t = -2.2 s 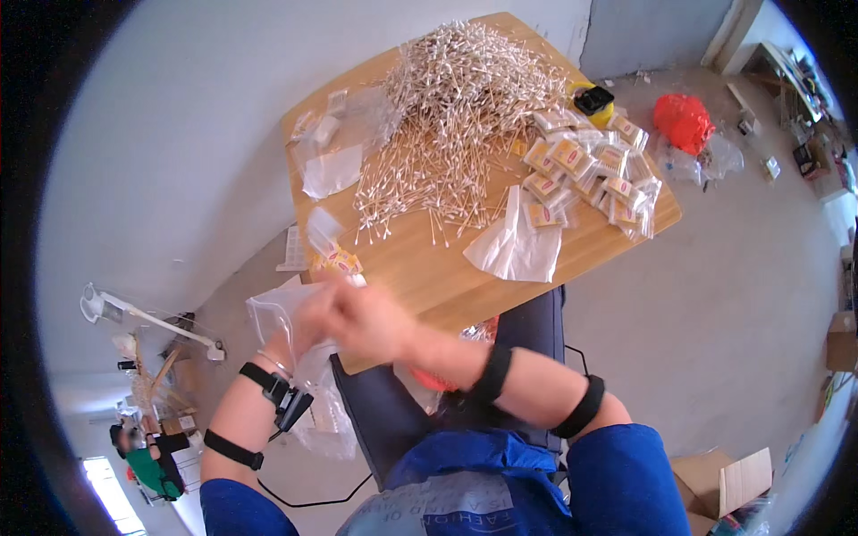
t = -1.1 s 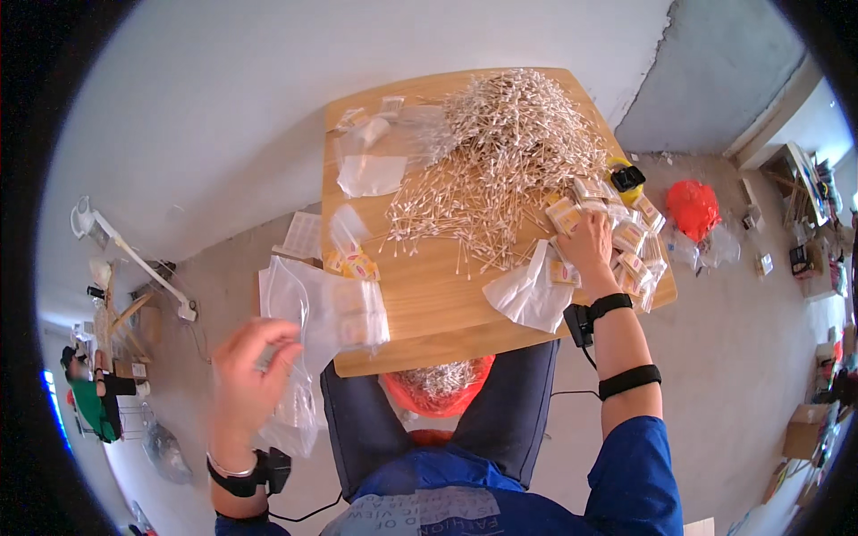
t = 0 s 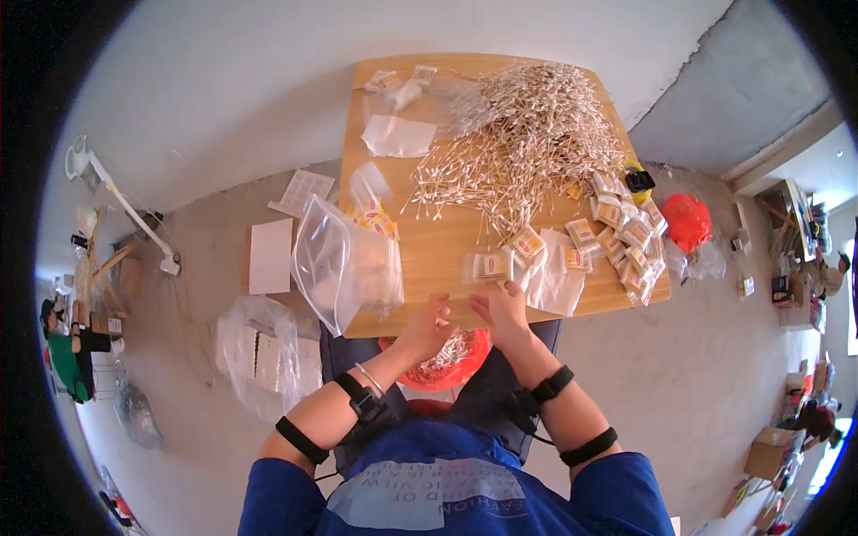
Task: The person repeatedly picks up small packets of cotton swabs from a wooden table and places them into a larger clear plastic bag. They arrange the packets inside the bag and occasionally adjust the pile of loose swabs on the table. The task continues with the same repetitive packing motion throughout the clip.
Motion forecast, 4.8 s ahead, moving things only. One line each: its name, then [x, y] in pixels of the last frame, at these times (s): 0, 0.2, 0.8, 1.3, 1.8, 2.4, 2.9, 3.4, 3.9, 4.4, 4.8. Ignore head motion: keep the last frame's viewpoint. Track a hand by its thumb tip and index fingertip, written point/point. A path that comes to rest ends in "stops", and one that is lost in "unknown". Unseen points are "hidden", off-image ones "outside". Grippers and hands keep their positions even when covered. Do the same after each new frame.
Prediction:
large clear zip bag: [346, 265] [346, 265] [346, 265] [346, 265] [355, 252] [359, 272] [362, 268] [358, 263] [381, 257] [375, 262] [379, 255]
stack of cotton swab packets: [491, 265] [490, 262] [486, 273] [477, 275] [453, 228] [368, 237] hidden hidden hidden hidden hidden
left hand: [455, 328]/[445, 297] [456, 318]/[445, 279] [471, 295]/[469, 258] [390, 404]/[397, 390] [326, 254]/[315, 247] [314, 237]/[317, 235] [328, 239]/[331, 234] [325, 240]/[327, 232] [369, 241]/[372, 230] [381, 256]/[379, 258] [402, 241]/[407, 238]
right hand: [483, 287]/[492, 276] [537, 259]/[536, 232] [540, 253]/[536, 222] [486, 293]/[478, 255] [444, 246]/[434, 221] [354, 279]/[364, 253] [385, 238]/[376, 229] [379, 253]/[365, 252] [395, 205]/[403, 166] [397, 247]/[410, 211] [404, 228]/[415, 193]

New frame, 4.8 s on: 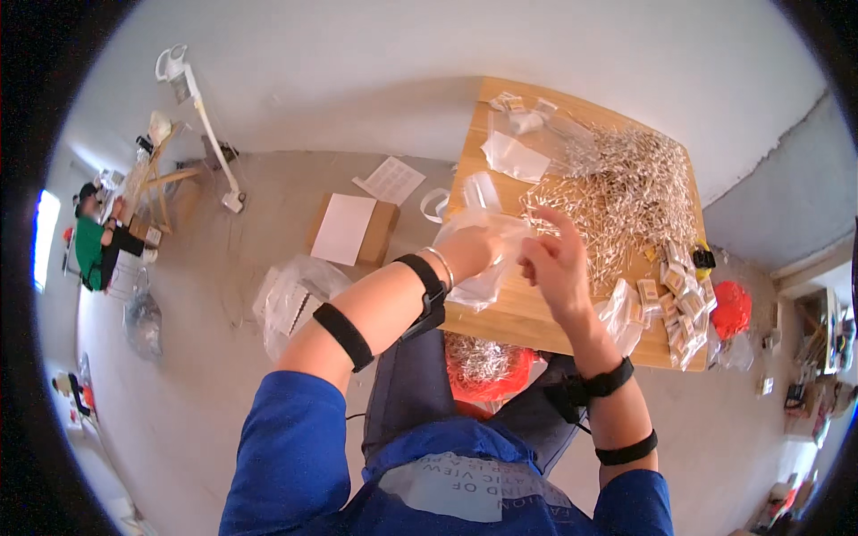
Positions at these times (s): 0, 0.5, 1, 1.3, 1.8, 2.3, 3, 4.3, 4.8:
large clear zip bag: [480, 257] [468, 251] [459, 251] [464, 253] [447, 255] [462, 250] stops
stack of cotton swab packets: [649, 293] [649, 293] [649, 293] [649, 293] [643, 285] [645, 289] [637, 314] [552, 304] [549, 305]
left hand: [499, 252]/[503, 251] [485, 257]/[482, 262] [450, 273]/[456, 262] [449, 275]/[454, 261] [454, 264]/[453, 254] [427, 248]/[430, 231] [407, 242]/[395, 220] [466, 342]/[458, 324] [420, 236]/[417, 237]
right hand: [525, 240]/[537, 214] [457, 286]/[468, 300] [429, 277]/[435, 284] [430, 276]/[431, 280] [630, 281]/[646, 275] [633, 300]/[651, 284] [628, 327]/[643, 302] [545, 305]/[558, 316] [558, 331]/[554, 288]

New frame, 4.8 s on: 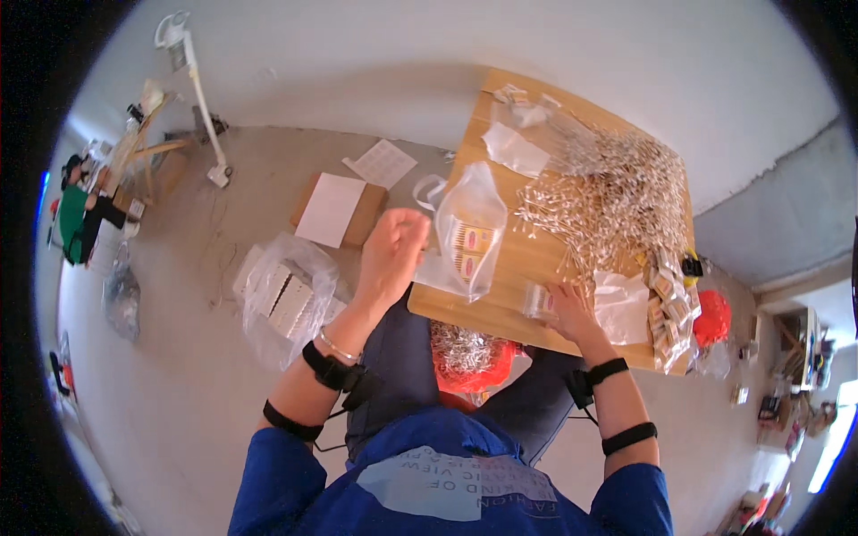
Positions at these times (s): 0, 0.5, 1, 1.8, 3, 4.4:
large clear zip bag: [466, 234] [472, 236] [465, 254] [485, 252] [482, 252] [475, 256]
stack of cotton swab packets: [542, 301] [565, 259] [476, 224] hidden hidden hidden
left hand: [426, 222]/[420, 222] [464, 220]/[455, 211] [453, 206]/[455, 209] [473, 215]/[469, 216] [474, 244]/[474, 242] [477, 251]/[477, 253]
right hand: [549, 327]/[547, 284] [552, 275]/[553, 263] [474, 257]/[477, 218] [495, 250]/[497, 230] [519, 251]/[535, 231] [524, 261]/[528, 240]

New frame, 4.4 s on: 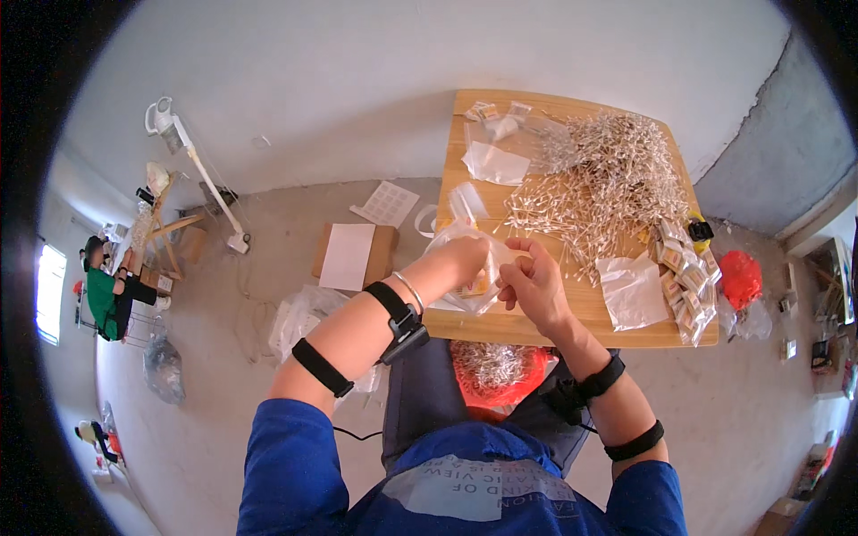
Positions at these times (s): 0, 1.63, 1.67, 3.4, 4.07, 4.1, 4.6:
large clear zip bag: [466, 272] [458, 260] [459, 260] [436, 269] stops
stack of cotton swab packets: hidden hidden hidden [676, 313] [625, 297] [623, 298] [616, 306]
left hand: [472, 268]/[473, 269] [455, 292]/[457, 266] [456, 293]/[458, 267] [448, 285]/[453, 271] [455, 289]/[460, 276] [455, 288]/[459, 276] [460, 286]/[473, 278]
right hand: [504, 266]/[508, 246] [432, 279]/[463, 230] [434, 279]/[464, 230] [659, 327]/[693, 298] [623, 312]/[642, 286] [629, 313]/[645, 282] [628, 303]/[615, 281]

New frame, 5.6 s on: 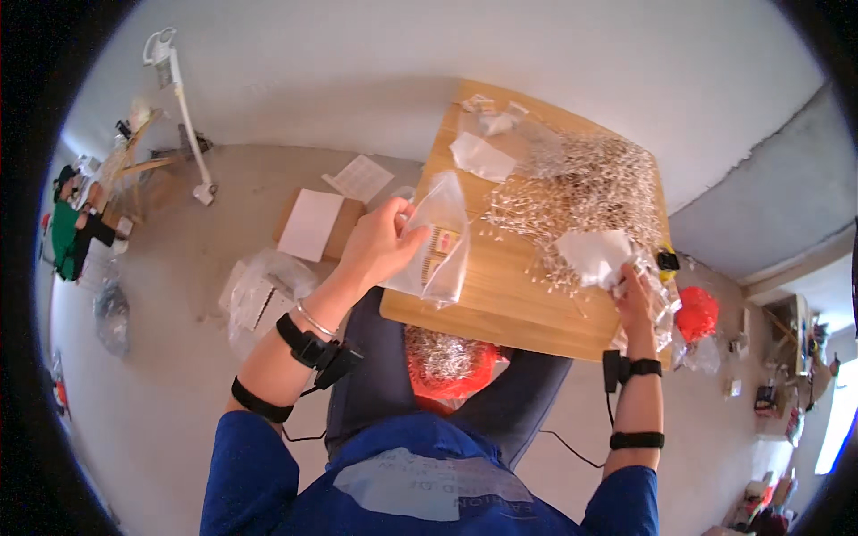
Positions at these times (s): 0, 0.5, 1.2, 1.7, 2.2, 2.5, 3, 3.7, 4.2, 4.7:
large clear zip bag: [432, 244] [429, 251] [438, 261] [442, 260] [437, 258] [457, 256] [437, 257] [423, 254] [413, 252] [414, 254]
flat empty plastic bag: [594, 255] [557, 260] stops
stack of cotton swab packets: [627, 279] [621, 260] [457, 240] hidden hidden hidden hidden hidden hidden hidden
stack of cotton swab packets: [622, 333] [622, 333] [622, 333] [622, 333] [622, 333] [622, 333] [622, 333] [622, 333] [619, 328] [619, 298]
left hand: [425, 231]/[410, 216] [422, 224]/[415, 217] [423, 216]/[423, 215] [428, 226]/[428, 226] [419, 223]/[415, 210] [451, 245]/[458, 232] [443, 259]/[442, 259] [445, 258]/[448, 253] [424, 271]/[434, 247] [425, 271]/[437, 249]
right hand: [624, 267]/[625, 270] [628, 265]/[611, 252] [441, 271]/[458, 240] [462, 252]/[459, 243] [452, 268]/[443, 253] [487, 231]/[504, 212] [477, 235]/[485, 213] [460, 240]/[465, 216] [607, 328]/[631, 338] [606, 300]/[624, 304]

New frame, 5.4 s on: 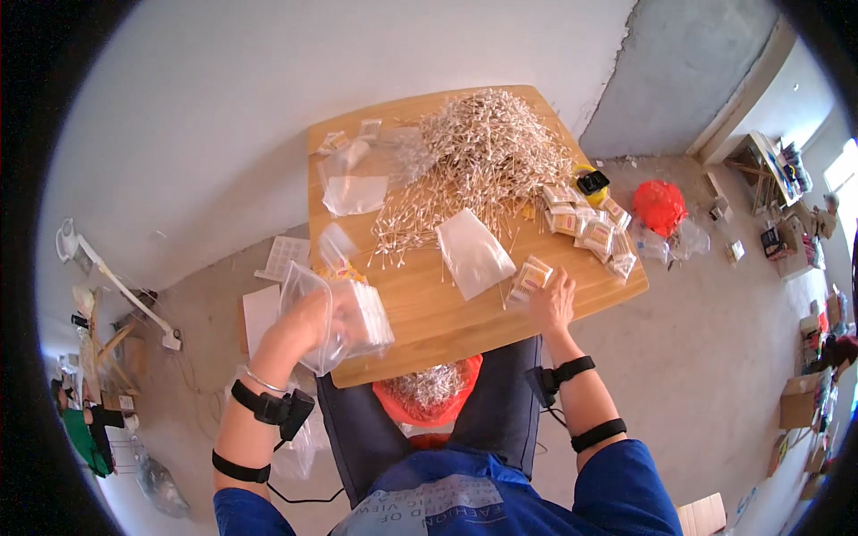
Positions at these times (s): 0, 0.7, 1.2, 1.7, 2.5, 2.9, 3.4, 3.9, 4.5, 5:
large clear zip bag: [335, 318] [340, 317] [333, 316] [331, 311] [350, 316] [348, 319] [345, 322] [354, 308] [343, 314] [343, 312]
left hand: [345, 332]/[346, 312] [308, 326]/[308, 303] [286, 328]/[271, 312] [300, 315]/[296, 308] [317, 304]/[316, 295] [313, 310]/[314, 302] [295, 305]/[292, 290] [348, 313]/[350, 313] [352, 303]/[355, 294] [347, 311]/[350, 304]
right hand: [533, 286]/[557, 268] [539, 300]/[519, 272] [549, 302]/[539, 266] [531, 284]/[530, 264] [359, 309]/[346, 287] [375, 294]/[358, 277] [350, 292]/[340, 286] [366, 285]/[367, 262] [356, 285]/[353, 265] [357, 292]/[355, 270]

